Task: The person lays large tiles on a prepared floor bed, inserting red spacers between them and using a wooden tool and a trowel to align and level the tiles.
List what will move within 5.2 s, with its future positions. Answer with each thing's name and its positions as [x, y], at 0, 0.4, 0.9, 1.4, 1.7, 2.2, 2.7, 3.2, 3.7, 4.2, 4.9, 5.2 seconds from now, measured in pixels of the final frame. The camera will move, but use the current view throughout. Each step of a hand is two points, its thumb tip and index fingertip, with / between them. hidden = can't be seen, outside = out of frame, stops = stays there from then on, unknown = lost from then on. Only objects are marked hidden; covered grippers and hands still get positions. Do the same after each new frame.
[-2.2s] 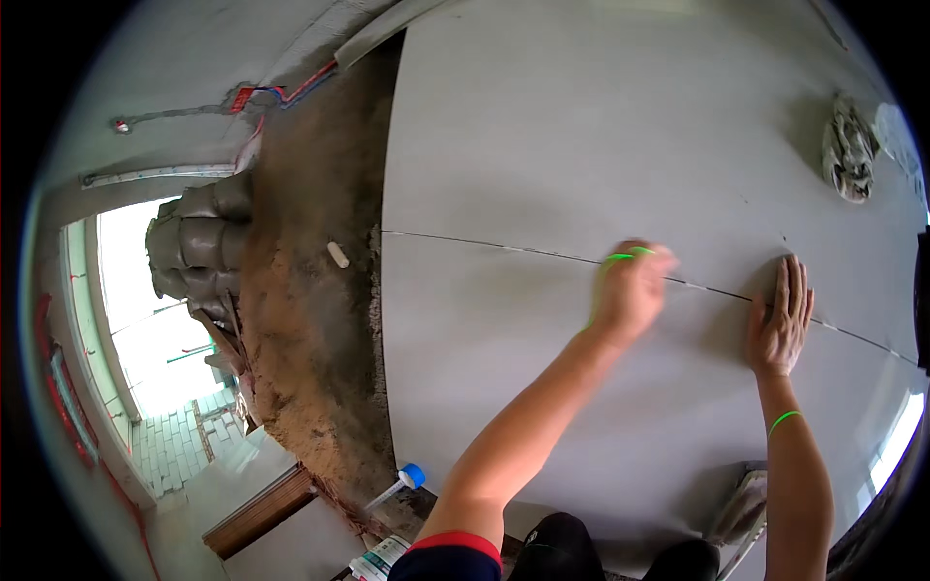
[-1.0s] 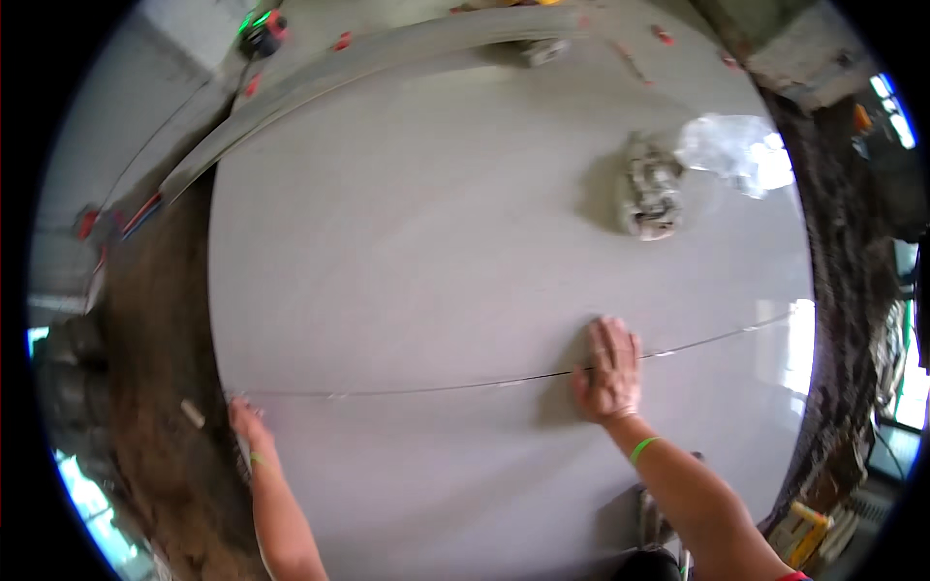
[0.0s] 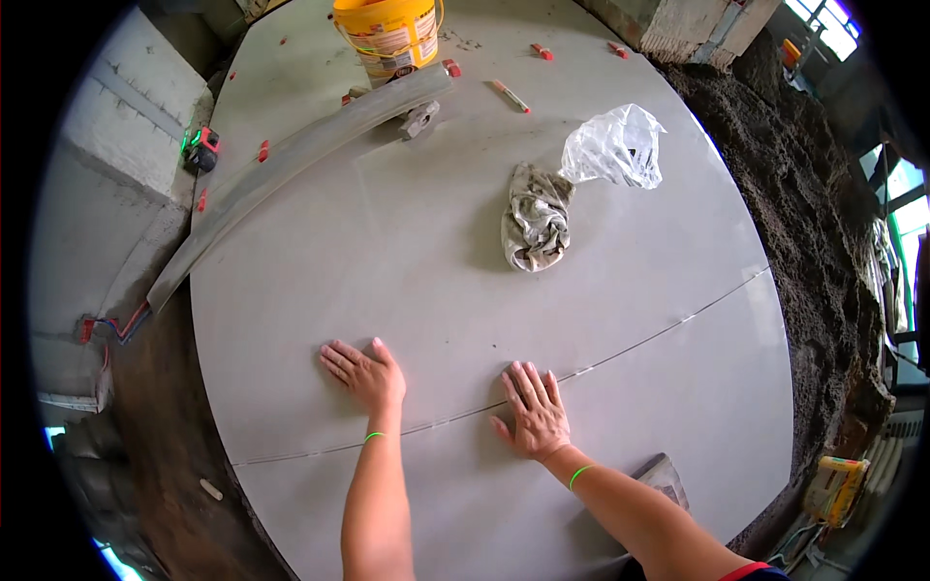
yellow plastic bucket: [389, 36] [389, 36] [389, 36] [397, 16] outside [757, 287] [811, 508] outside outside outside stops
left hand: [376, 342]/[332, 343] [373, 329]/[332, 342] [387, 332]/[345, 342] [397, 342]/[350, 352] [391, 333]/[347, 343] [375, 322]/[335, 327] [405, 419]/[378, 396] outside outside outside [472, 551]/[461, 539] [468, 547]/[460, 540]
right hand: [495, 418]/[507, 372] [485, 424]/[494, 376] [423, 121]/[433, 85] [411, 38]/[415, 22] outside [844, 375]/[850, 366] [803, 555]/[812, 552] outside outside outside [700, 575]/[707, 560] [697, 567]/[704, 552]

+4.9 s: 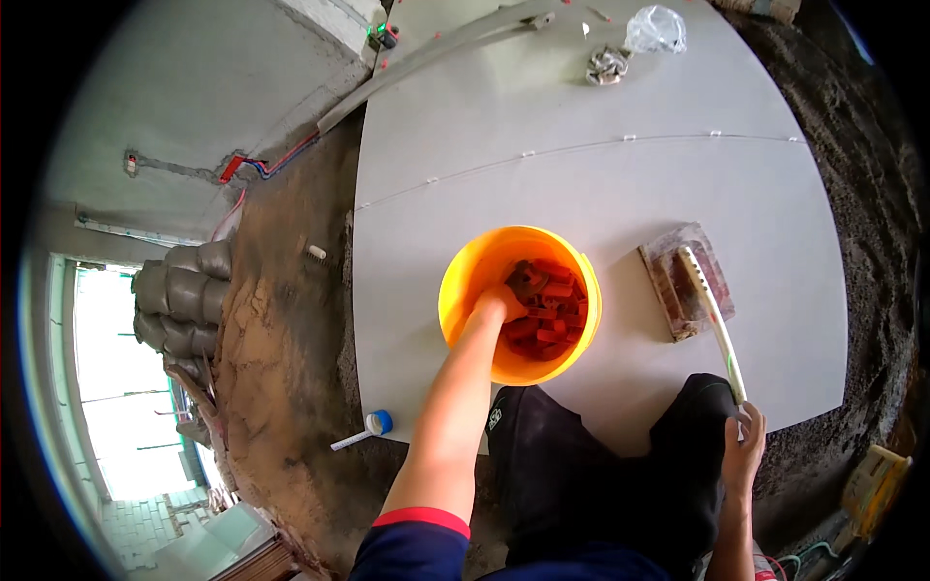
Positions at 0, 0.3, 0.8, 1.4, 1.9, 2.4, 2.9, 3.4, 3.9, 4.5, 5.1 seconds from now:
flat tile trowel with white handle: [690, 283] [690, 283] [690, 283] [690, 283] [655, 257] [627, 270] stops
red tile wedge: hidden hidden hidden hidden hidden [622, 412] [775, 265] [725, 160] [716, 157] stops
red tile wedge: hidden hidden hidden hidden hidden hidden [711, 274] [697, 249] stops
left hand: [519, 309]/[513, 302] [517, 309]/[512, 307] [505, 317]/[501, 316] [513, 366]/[512, 345] [429, 343]/[427, 330] [604, 439]/[611, 406] [704, 289]/[695, 274] [698, 162]/[682, 129] [704, 152]/[706, 127] [705, 155]/[707, 139] [704, 154]/[708, 138]
right hand: [734, 421]/[745, 403] [732, 415]/[742, 399] [723, 396]/[731, 383] [732, 375]/[752, 355] [669, 346]/[680, 315] [652, 433]/[656, 389] [779, 281]/[778, 277] [730, 173]/[734, 167] [719, 170]/[725, 161] stops

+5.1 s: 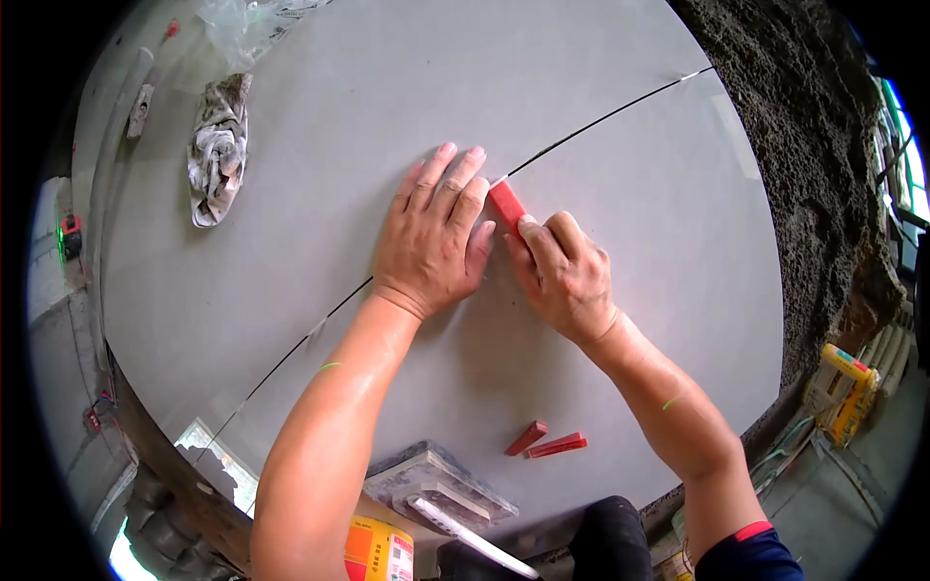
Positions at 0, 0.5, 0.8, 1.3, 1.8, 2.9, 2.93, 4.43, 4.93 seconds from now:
red tile wedge: [510, 208] [510, 206] [519, 199] [524, 204] [509, 195] [486, 170] [486, 169] [493, 177] [493, 177]
red tile wedge: [526, 439] [526, 439] [526, 439] [526, 439] [526, 439] [526, 439] [526, 439] [684, 93] [677, 83]
left hand: [484, 222]/[482, 179] [473, 199]/[474, 179] [486, 189]/[483, 171] [486, 186]/[494, 171] [484, 197]/[490, 182] [500, 219]/[502, 179] [501, 213]/[500, 172] [439, 219]/[387, 185] [452, 226]/[398, 191]
right hand: [522, 239]/[527, 225] [521, 223]/[531, 215] [528, 209]/[542, 196] [524, 212]/[538, 201] [512, 226]/[518, 190] [512, 210]/[511, 185] [511, 206]/[509, 179] [675, 97]/[706, 108] [682, 80]/[696, 102]

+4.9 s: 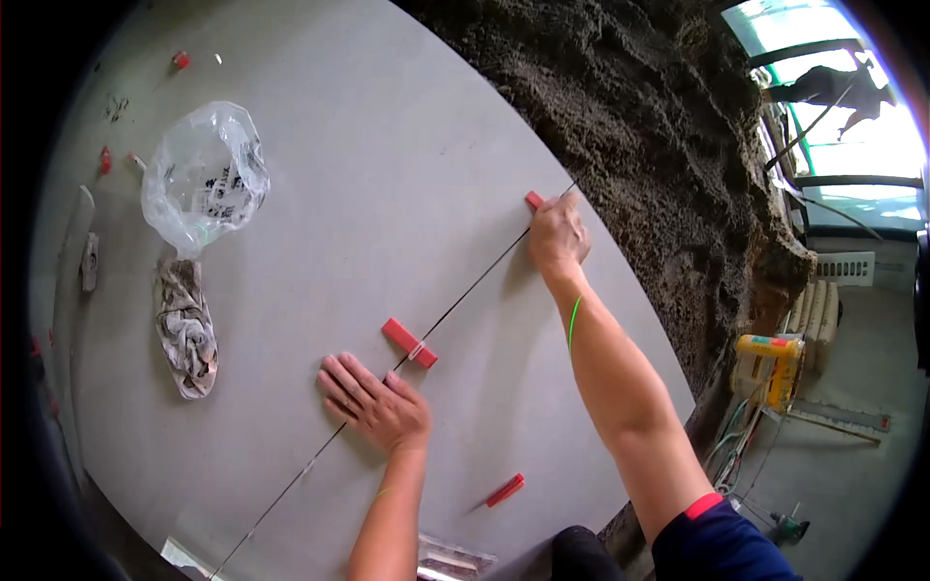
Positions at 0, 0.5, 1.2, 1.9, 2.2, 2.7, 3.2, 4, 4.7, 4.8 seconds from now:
red tile wedge: [506, 489] [506, 489] [506, 489] [506, 489] [506, 489] [506, 489] [506, 489] [506, 489] [439, 464] [394, 471]
right hand: [545, 194]/[560, 204] [543, 186]/[547, 222] [579, 193]/[568, 184] [581, 315]/[589, 286] [576, 465]/[599, 438] [559, 453]/[586, 423] [584, 485]/[593, 461] [592, 512]/[593, 502] [453, 442]/[444, 429] [412, 449]/[400, 440]

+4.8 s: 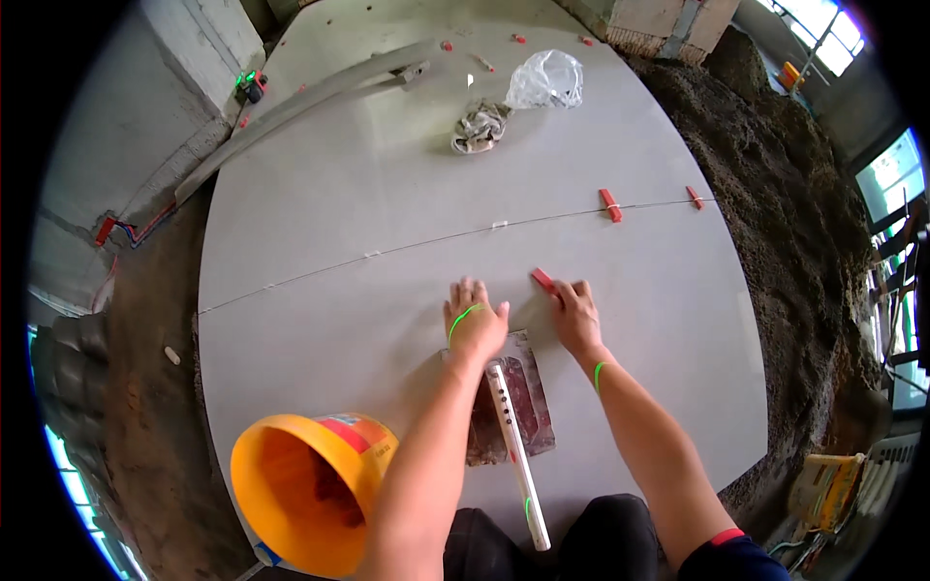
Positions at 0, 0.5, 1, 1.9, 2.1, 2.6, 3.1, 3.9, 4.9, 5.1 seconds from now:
red tile wedge: [545, 282] [505, 235] [501, 233] [501, 231] [504, 231] [502, 222] [502, 237] [503, 221] [496, 223] [496, 223]
left hand: [502, 308]/[475, 280] [489, 254]/[474, 218] [490, 220]/[497, 218] [480, 229]/[496, 220] [491, 226]/[498, 220] [497, 223]/[500, 220] [496, 266]/[500, 217] [494, 236]/[500, 217] [480, 274]/[443, 241] [486, 306]/[449, 286]
right hand: [556, 298]/[554, 283] [509, 248]/[513, 242] [499, 251]/[507, 248] [495, 256]/[498, 240] [505, 255]/[504, 243] [503, 245]/[502, 237] [506, 248]/[513, 214] [504, 234]/[504, 221] [513, 275]/[542, 233] [554, 330]/[574, 288]

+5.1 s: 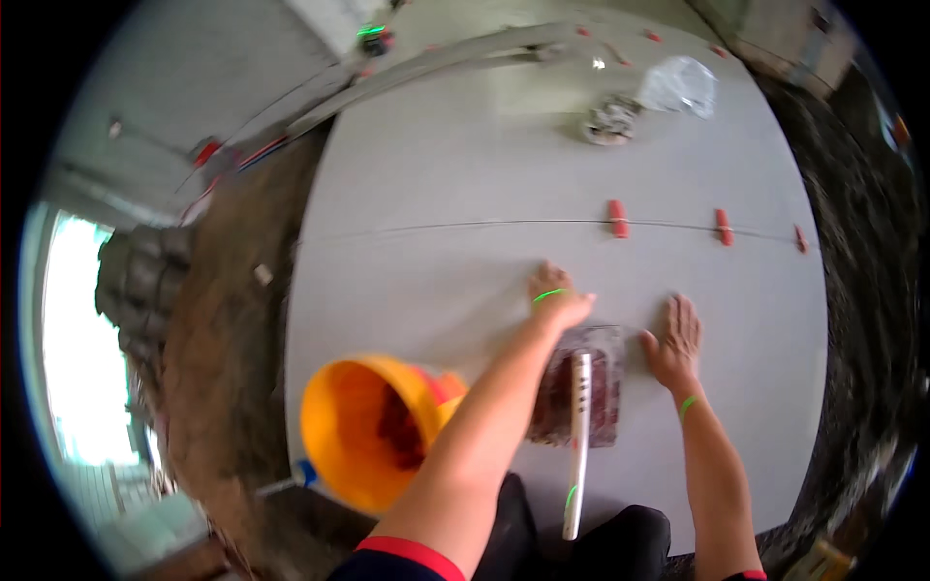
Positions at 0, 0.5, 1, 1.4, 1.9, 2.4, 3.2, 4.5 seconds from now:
red tile wedge: hidden hidden hidden [377, 412] [470, 400] [508, 246] [499, 240] [499, 234]
red tile wedge: hidden hidden hidden hidden [419, 393] [446, 294] [432, 308] [432, 308]
left hand: [590, 296]/[560, 269] [368, 414]/[368, 408] [451, 396]/[423, 367] [386, 417]/[392, 421] [444, 397]/[450, 387] [446, 295]/[446, 286] [488, 230]/[496, 228] [492, 259]/[502, 228]
right hand: [645, 335]/[674, 301] [684, 448]/[699, 424] [706, 522]/[721, 505] [712, 449]/[720, 431] [494, 390]/[468, 392] [517, 260]/[519, 243] [493, 266]/[497, 247] [500, 252]/[506, 231]

